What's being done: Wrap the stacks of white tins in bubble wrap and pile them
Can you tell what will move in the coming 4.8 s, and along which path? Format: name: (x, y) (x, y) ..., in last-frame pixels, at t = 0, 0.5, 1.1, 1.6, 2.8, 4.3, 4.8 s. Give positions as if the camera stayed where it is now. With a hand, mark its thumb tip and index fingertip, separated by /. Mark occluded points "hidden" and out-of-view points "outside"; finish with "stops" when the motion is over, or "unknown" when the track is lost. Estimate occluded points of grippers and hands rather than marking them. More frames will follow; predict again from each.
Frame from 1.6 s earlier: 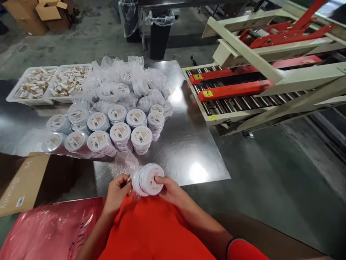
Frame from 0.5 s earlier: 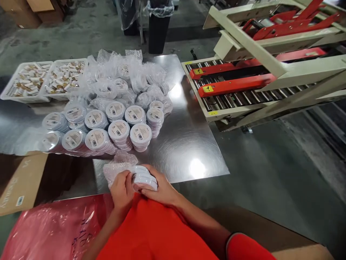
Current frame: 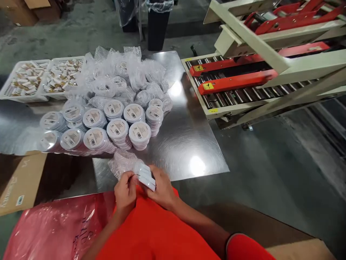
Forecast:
stack of white tins: (145, 176) (141, 180) (143, 175) (147, 178) (199, 99) hidden hidden
bubble wrap pouch: (123, 168) (130, 170) (140, 167) (147, 180) (202, 95) hidden hidden
stack of small white tins: (156, 104) (156, 104) (156, 104) (156, 104) (156, 104) (175, 107) (153, 170)
left hand: (133, 175)/(135, 177) (131, 172)/(132, 175) (132, 174)/(132, 172) (136, 173)/(133, 171) (144, 169)/(144, 174) unknown
right hand: (144, 183)/(145, 169) (151, 167)/(143, 172) (152, 168)/(153, 172) (155, 160)/(154, 161) (205, 104)/(204, 101) (177, 108)/(176, 107) (159, 169)/(156, 166)

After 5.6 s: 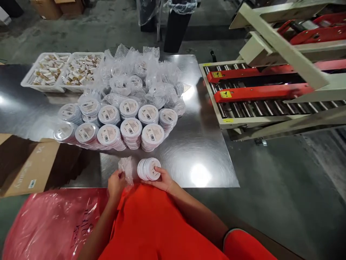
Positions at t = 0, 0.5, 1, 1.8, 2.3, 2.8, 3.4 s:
bubble wrap pouch: (126, 169) (136, 164) (132, 164) (124, 163) (130, 169) (128, 176) (138, 174)
stack of small white tins: (149, 169) (148, 170) (142, 175) (148, 173) (144, 171) (142, 180) (139, 176)
left hand: (125, 172)/(123, 173) (139, 173)/(137, 175) unknown
right hand: (154, 168)/(149, 165) (149, 169)/(147, 167) (148, 176)/(144, 174) (147, 181)/(149, 167) (143, 180)/(146, 160) unknown

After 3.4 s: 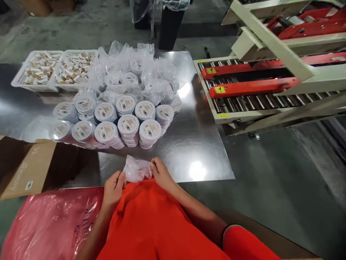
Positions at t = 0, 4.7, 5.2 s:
stack of white tins: (150, 131) (155, 132) (159, 157)
right hand: (151, 163)/(151, 166) (153, 132)/(158, 128) (162, 162)/(160, 155)

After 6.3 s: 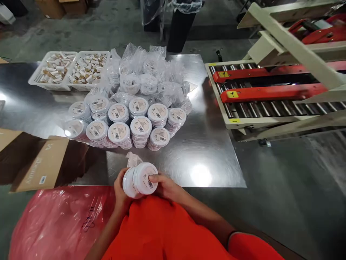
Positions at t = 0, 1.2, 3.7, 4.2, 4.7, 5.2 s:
bubble wrap pouch: (134, 161) (130, 175) hidden hidden hidden hidden
stack of white tins: (159, 137) (159, 137) (159, 137) (159, 137) (160, 135) (180, 151)
bubble wrap pouch: hidden hidden hidden (110, 193) (115, 179) (120, 166)
left hand: (136, 177)/(131, 171) (135, 170)/(135, 174) (115, 186)/(114, 193) (105, 191)/(107, 198) unknown
right hand: (149, 180)/(144, 177) (153, 168)/(154, 174) (196, 136)/(200, 137) (179, 130)/(182, 131) (160, 135)/(165, 133) (182, 154)/(182, 149)

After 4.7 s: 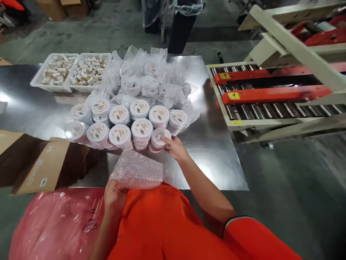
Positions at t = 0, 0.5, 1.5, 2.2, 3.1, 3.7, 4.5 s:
stack of white tins: (161, 138) (181, 154) (149, 175) (157, 168) (155, 172) (149, 179) (158, 176)
bubble wrap pouch: (116, 182) (120, 168) (130, 167) (143, 161) (139, 165) (148, 175) (151, 172)
right hand: (161, 137)/(166, 136) (183, 157)/(183, 152) (155, 178)/(151, 173) (156, 177)/(160, 164) (153, 179)/(155, 166) (156, 174)/(157, 176) (155, 182)/(156, 164)

